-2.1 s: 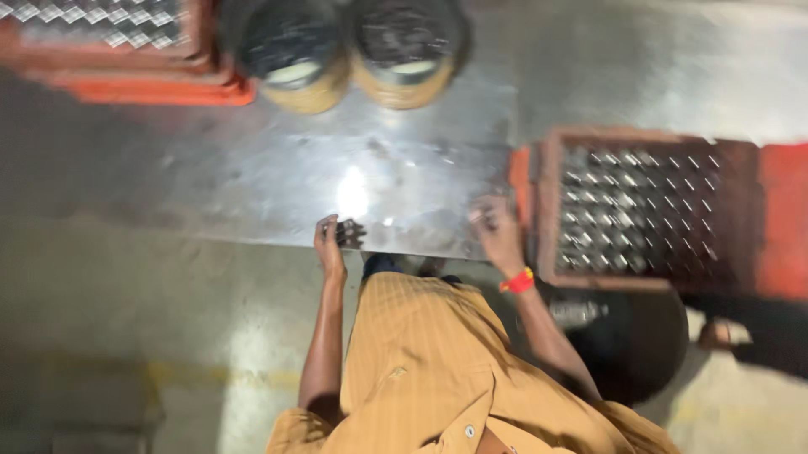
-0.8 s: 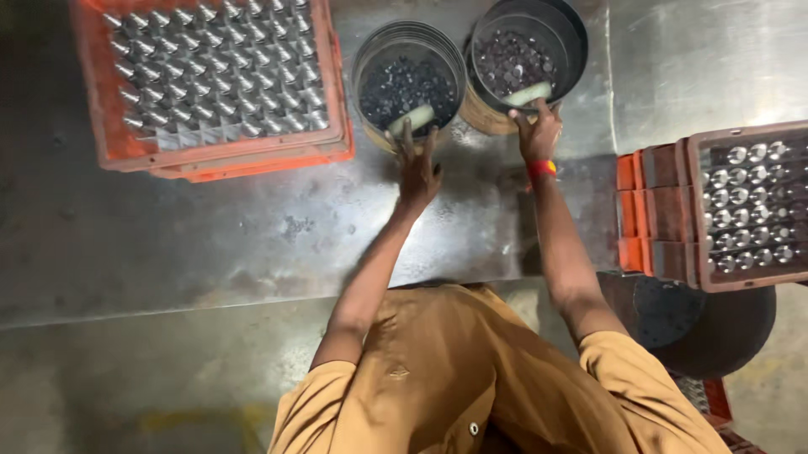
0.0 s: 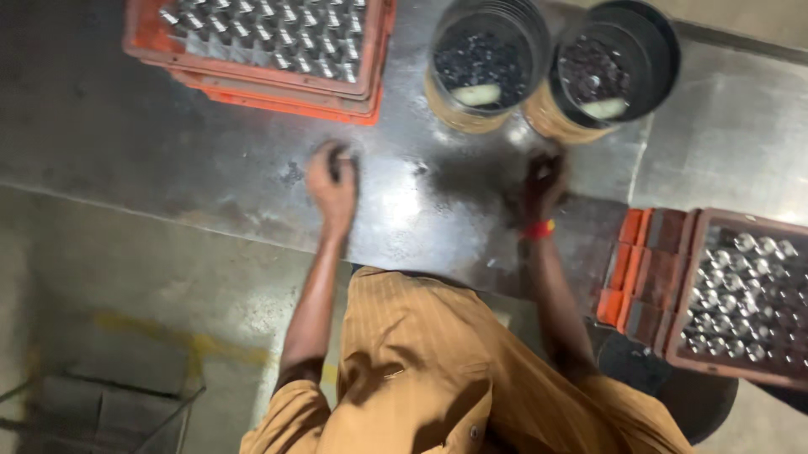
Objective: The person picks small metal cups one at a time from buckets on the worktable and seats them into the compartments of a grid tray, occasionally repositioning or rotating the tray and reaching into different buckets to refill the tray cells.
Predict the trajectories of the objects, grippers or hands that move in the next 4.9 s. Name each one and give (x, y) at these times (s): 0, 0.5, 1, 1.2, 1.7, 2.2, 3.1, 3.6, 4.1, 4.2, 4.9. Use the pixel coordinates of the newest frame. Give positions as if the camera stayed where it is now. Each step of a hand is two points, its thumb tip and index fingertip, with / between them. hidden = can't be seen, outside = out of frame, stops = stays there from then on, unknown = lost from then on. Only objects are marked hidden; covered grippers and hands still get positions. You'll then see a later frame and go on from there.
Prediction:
red grid tray of metal cups: (263, 28) (251, 10) (262, 10) (276, 41) (344, 163) (422, 226) (504, 226) (505, 224) (513, 223) (511, 227) (511, 215)
left hand: (347, 154)/(338, 141) outside unknown
right hand: (536, 140)/(559, 127) (405, 17)/(396, 16) (393, 7)/(385, 5) (398, 92)/(393, 82) (456, 215)/(447, 209) (517, 257)/(504, 255) (575, 249)/(608, 234) (571, 207)/(609, 184) (598, 212)/(615, 191) (597, 215)/(614, 196) (784, 253)/outside

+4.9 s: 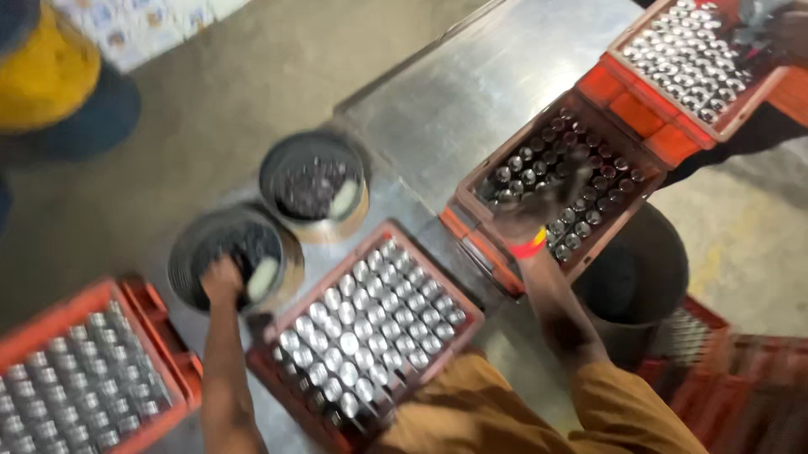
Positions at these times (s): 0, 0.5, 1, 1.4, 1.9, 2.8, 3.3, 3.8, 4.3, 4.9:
handful of small black pieces: hidden (301, 318) (368, 345) (360, 357) (360, 361) (361, 348) (365, 342) (353, 350) (338, 376) (345, 375)
left hand: (243, 252)/(232, 246) (278, 310)/(288, 308) (359, 338)/(360, 326) (345, 350)/(353, 336) (346, 352)/(351, 340) (345, 343)/(357, 335) (352, 328)/(361, 324) (339, 341)/(349, 337) (320, 364)/(330, 356) (332, 350)/(343, 342)
right hand: (498, 183)/(513, 158) (390, 249)/(384, 232) (369, 337)/(365, 332) (386, 283)/(382, 274) (385, 242)/(374, 240) (374, 254)/(366, 252) (376, 283)/(367, 275) (360, 275)/(354, 267) (344, 281)/(340, 274) (348, 341)/(338, 334)

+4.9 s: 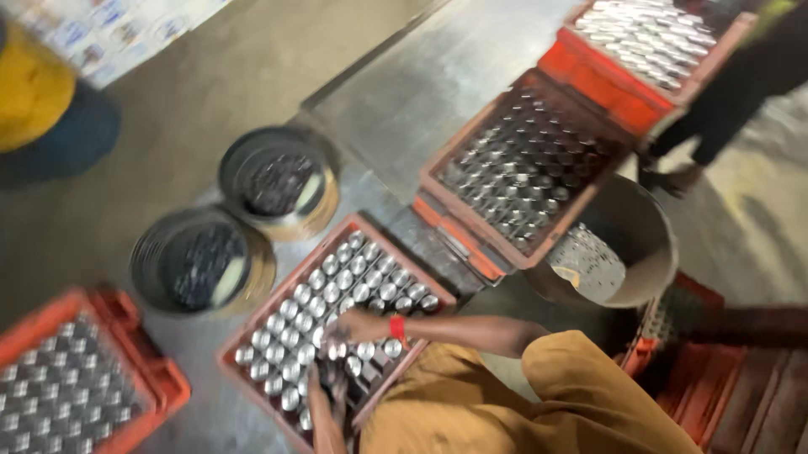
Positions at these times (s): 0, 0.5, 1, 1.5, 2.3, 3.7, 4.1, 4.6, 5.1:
handful of small black pieces: (331, 376) (332, 374) (336, 366) (337, 359) (343, 349) (328, 379) (334, 364) (323, 387) (320, 385)
left hand: (315, 352)/(327, 343) (312, 366)/(321, 359) (318, 356)/(328, 343) (319, 349)/(330, 336) (323, 346)/(323, 335) (310, 374)/(322, 365) (317, 359)/(317, 351) (299, 386)/(303, 372) (303, 379)/(313, 369)
right hand: (330, 341)/(320, 335) (322, 274)/(314, 267) (321, 277)/(308, 274) (336, 293)/(322, 302) (330, 341)/(330, 337) (287, 309)/(275, 306) (320, 350)/(316, 346) (269, 320)/(259, 323) (302, 358)/(295, 352)

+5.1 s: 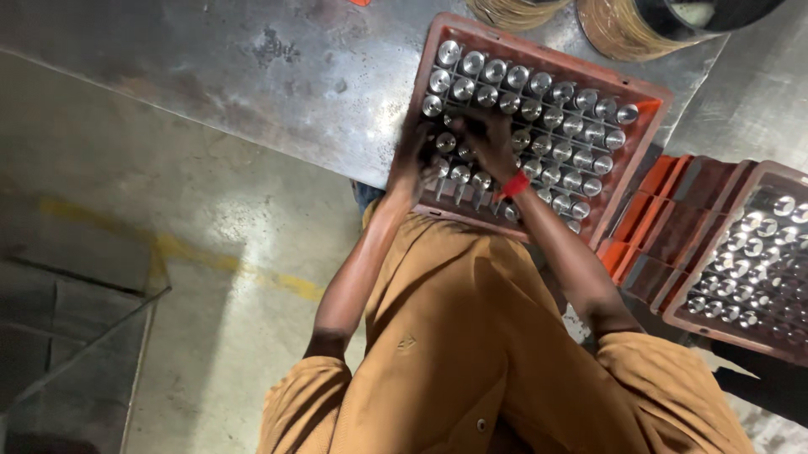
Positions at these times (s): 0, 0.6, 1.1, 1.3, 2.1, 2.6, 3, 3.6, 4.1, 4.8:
red grid tray of metal cups: (530, 136) (530, 136) (530, 136) (530, 136) (530, 136) (530, 136) (530, 136) (517, 159) (521, 151) (528, 143)
taped bucket of black pieces: (515, 10) (515, 10) (515, 10) (515, 10) (515, 10) outside outside stops
taped bucket of brown pieces: (663, 19) (663, 19) (663, 19) (663, 19) (679, 17) (686, 16) (651, 45) stops
handful of small black pieces: (427, 151) (417, 155) (433, 185) (435, 183) hidden hidden hidden hidden hidden hidden
left hand: (426, 131)/(438, 135) (415, 134)/(424, 130) (439, 164)/(448, 163) (442, 160)/(450, 164) (428, 93)/(422, 82) outside outside (421, 134)/(410, 128) (424, 123)/(410, 114) (429, 95)/(400, 76)
right hand: (454, 122)/(452, 108) (442, 73)/(448, 42) (567, 148)/(570, 137) (596, 151)/(603, 137) unknown

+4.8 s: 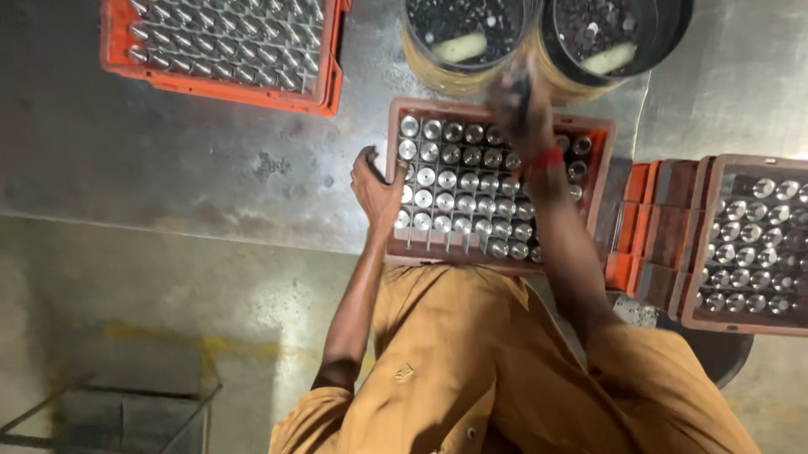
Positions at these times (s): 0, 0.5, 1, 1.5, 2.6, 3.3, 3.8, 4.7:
handful of small black pieces: (515, 93) (473, 216) (447, 207) (451, 201) (452, 215) (461, 218) (435, 220) (419, 228)
left hand: (405, 165)/(378, 155) (465, 192)/(483, 188) (435, 185)/(459, 176) (438, 179)/(463, 169) (448, 191)/(463, 189) (468, 193)/(483, 191) (432, 199)/(445, 192) (410, 208)/(424, 198)
right hand: (534, 55)/(511, 85) (458, 206)/(464, 206) (542, 171)/(541, 158) (522, 178)/(532, 156) (550, 175)/(544, 165) (515, 185)/(516, 177) (510, 163)/(508, 159) (470, 246)/(475, 244)

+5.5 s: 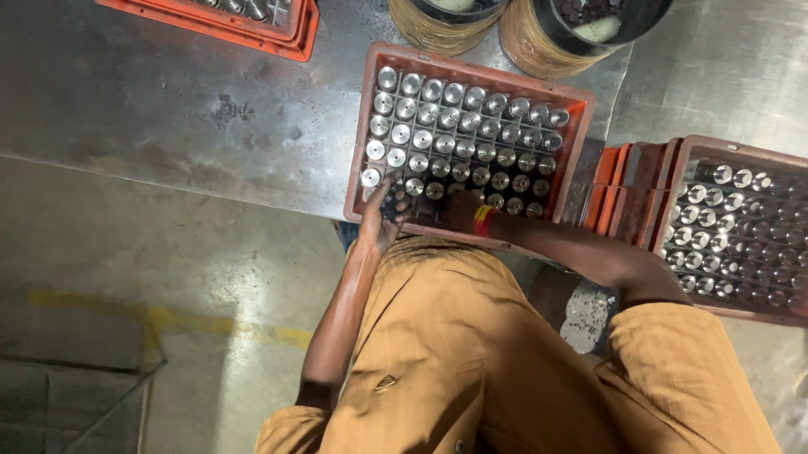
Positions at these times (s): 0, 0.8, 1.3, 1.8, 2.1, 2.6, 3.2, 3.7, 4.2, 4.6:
handful of small black pieces: (393, 203) (391, 209) (387, 212) (389, 213) (387, 212) (392, 207) (402, 205) (431, 216) (393, 202) (398, 191)
left hand: (386, 181)/(397, 176) (380, 188)/(390, 182) (376, 193)/(387, 186) (379, 193)/(390, 187) (377, 190)/(389, 185) (385, 185)/(397, 181) (395, 182)/(405, 180) (434, 197)/(438, 183) (389, 177)/(401, 178) (401, 166)/(408, 154)
right hand: (441, 221)/(446, 219) (444, 219)/(449, 217) (444, 215)/(453, 215) (453, 223)/(459, 222) (449, 232)/(448, 222) (445, 220)/(439, 212) (453, 122)/(453, 115) (438, 212)/(430, 193) (445, 126)/(441, 116) (455, 140)/(460, 119)

